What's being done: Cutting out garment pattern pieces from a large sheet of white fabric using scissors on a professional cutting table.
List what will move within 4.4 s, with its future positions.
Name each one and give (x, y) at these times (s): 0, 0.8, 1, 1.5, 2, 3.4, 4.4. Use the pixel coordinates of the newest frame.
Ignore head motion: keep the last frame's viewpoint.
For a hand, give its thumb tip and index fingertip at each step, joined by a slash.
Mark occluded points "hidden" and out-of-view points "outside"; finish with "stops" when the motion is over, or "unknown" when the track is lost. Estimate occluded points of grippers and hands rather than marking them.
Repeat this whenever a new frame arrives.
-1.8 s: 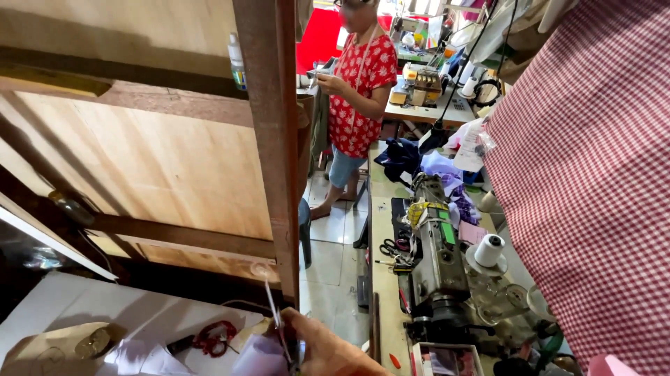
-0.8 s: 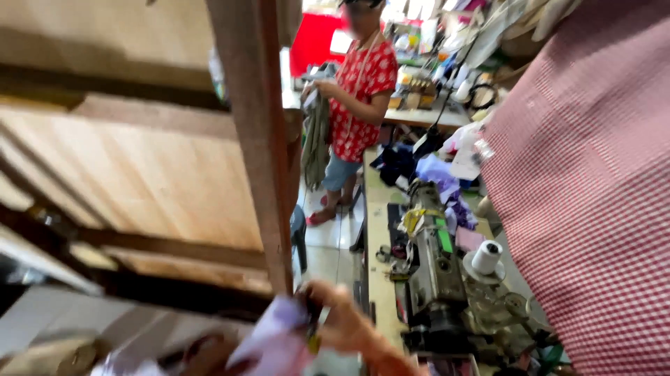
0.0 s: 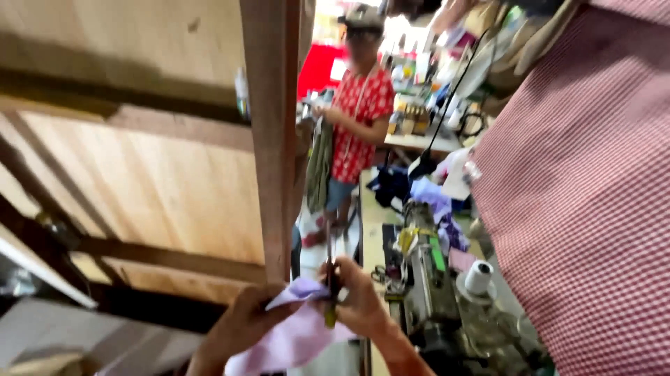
yellow-and-black handled scissors: (331, 280) (347, 272) (362, 266) (335, 255) (327, 263) (296, 342) outside
white cut fabric sleeve piece: (291, 332) (288, 312) (277, 285) (255, 275) (235, 281) (240, 365) outside
left hand: (297, 307)/(297, 308) (290, 278)/(277, 275) (277, 250)/(274, 254) (260, 236)/(258, 239) (198, 259)/(191, 267) (207, 348)/(213, 337) outside
right hand: (317, 301)/(321, 277) (329, 299)/(336, 259) (341, 304)/(346, 259) (310, 288)/(322, 245) (300, 289)/(317, 263) outside/(286, 344) outside

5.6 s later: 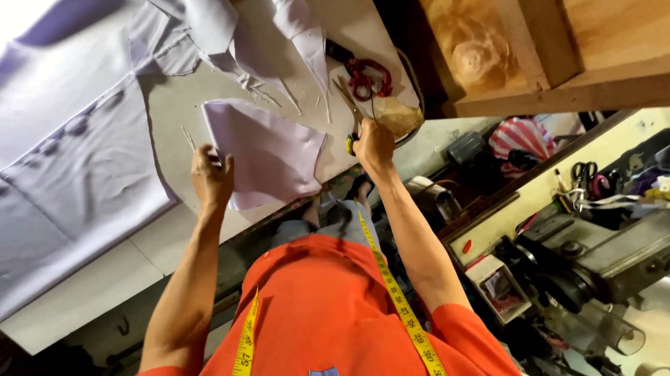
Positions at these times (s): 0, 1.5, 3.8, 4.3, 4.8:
white cut fabric sleeve piece: (267, 155) (278, 165) stops
left hand: (228, 157)/(212, 148) (232, 139)/(217, 113) unknown

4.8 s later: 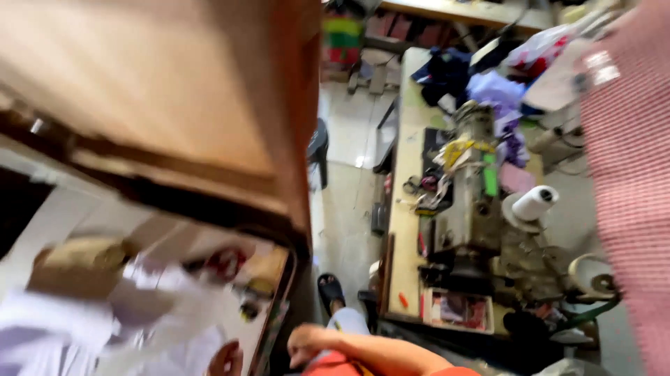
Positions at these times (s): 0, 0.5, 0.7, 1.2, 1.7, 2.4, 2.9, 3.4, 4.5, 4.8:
white cut fabric sleeve piece: (199, 319) (185, 365) (183, 369) (189, 369) (187, 371) (190, 370) outside outside (207, 360) (219, 354)
left hand: (237, 350)/(234, 341) outside outside outside outside outside (205, 340)/(204, 336) (193, 342)/(193, 341) outside outside
right hand: (289, 367)/(293, 360) (291, 338)/(292, 342) (274, 347)/(276, 348) (250, 364)/(246, 361) (247, 359)/(254, 371) (224, 335)/(229, 335) (223, 336)/(223, 333) (213, 333)/(218, 333) (229, 319)/(234, 316) (244, 310)/(250, 308)

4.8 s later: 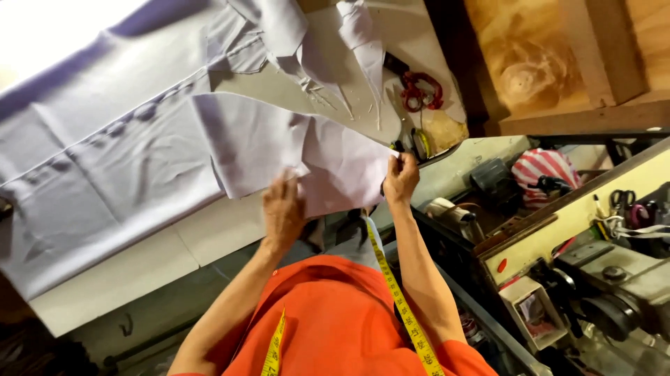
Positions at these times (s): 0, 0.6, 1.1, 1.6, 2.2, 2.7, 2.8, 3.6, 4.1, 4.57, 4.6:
yellow-and-black handled scissors: (406, 127) (406, 127) (406, 127) (406, 127) (409, 125) (413, 144) (411, 155) (366, 185) (368, 179) (397, 121) (397, 120)
white cut fabric sleeve piece: (341, 165) (351, 170) (347, 166) (323, 162) (322, 160) (318, 168) (316, 168) (314, 172) (313, 174) (324, 159) (325, 158)
white cut fabric sleeve piece: (251, 142) (229, 118) (231, 124) stops
left hand: (304, 196)/(297, 174) (243, 158)/(223, 140) (314, 181)/(323, 163) (327, 176)/(321, 150) (337, 144)/(320, 118) (335, 156)/(322, 129) (334, 159)/(322, 131) (338, 171)/(327, 140) (339, 172)/(327, 142) (343, 147)/(327, 118) (343, 144)/(326, 115)
right hand: (394, 156)/(397, 159) (410, 171)/(413, 175) (401, 180)/(400, 183) (370, 195)/(372, 196) (405, 148)/(419, 130) (414, 164)/(417, 144) (409, 177)/(412, 156) (370, 198)/(366, 180) (375, 197)/(371, 179) (404, 142)/(408, 134) (403, 140)/(408, 133)

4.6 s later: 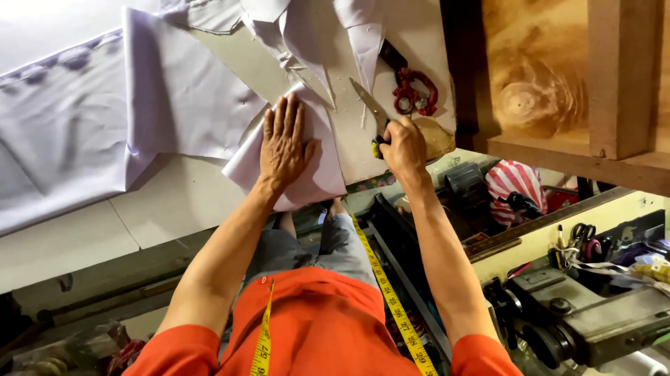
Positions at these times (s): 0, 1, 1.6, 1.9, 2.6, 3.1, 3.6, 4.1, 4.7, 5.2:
white cut fabric sleeve piece: (293, 155) (297, 152) (307, 154) (359, 173) (292, 233) (254, 179) (249, 151) stops
white cut fabric sleeve piece: (186, 94) (186, 94) (189, 97) (223, 109) (220, 147) (183, 130) (249, 141) (254, 142) stops
left hand: (317, 141)/(302, 105) (275, 190)/(261, 194) (237, 183)/(228, 167) (266, 173)/(257, 150) (247, 179)/(309, 206) (218, 198)/(218, 182) (217, 172)/(219, 165) (214, 168)/(211, 159) (214, 168)/(212, 163) (215, 167)/(213, 165)
right hand: (383, 146)/(389, 139) (332, 188)/(336, 196) (351, 182)/(356, 184) (379, 191)/(382, 186) (349, 228)/(360, 222) (302, 150)/(314, 154) (285, 127)/(297, 123) (293, 125)/(302, 126) (291, 132)/(297, 130) (296, 135)/(301, 136)

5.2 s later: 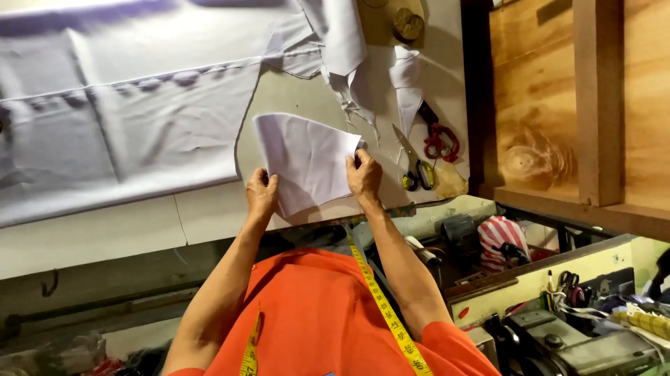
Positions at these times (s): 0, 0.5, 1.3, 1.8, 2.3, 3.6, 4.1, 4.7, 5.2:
white cut fabric sleeve piece: (307, 164) (304, 163) (303, 162) (303, 162) (306, 159) outside outside outside hidden
left hand: (274, 175)/(272, 174) (273, 175)/(272, 174) (273, 175)/(272, 174) (273, 175)/(272, 175) (274, 171)/(271, 172) (258, 150)/(248, 140) (218, 222)/(204, 214) outside outside
right hand: (348, 158)/(352, 160) (341, 167)/(343, 169) (350, 172)/(353, 174) (348, 173)/(351, 175) (342, 164)/(351, 170) (414, 43)/(414, 46) (336, 131)/(336, 120) (205, 101)/(203, 57) (216, 101)/(217, 60)

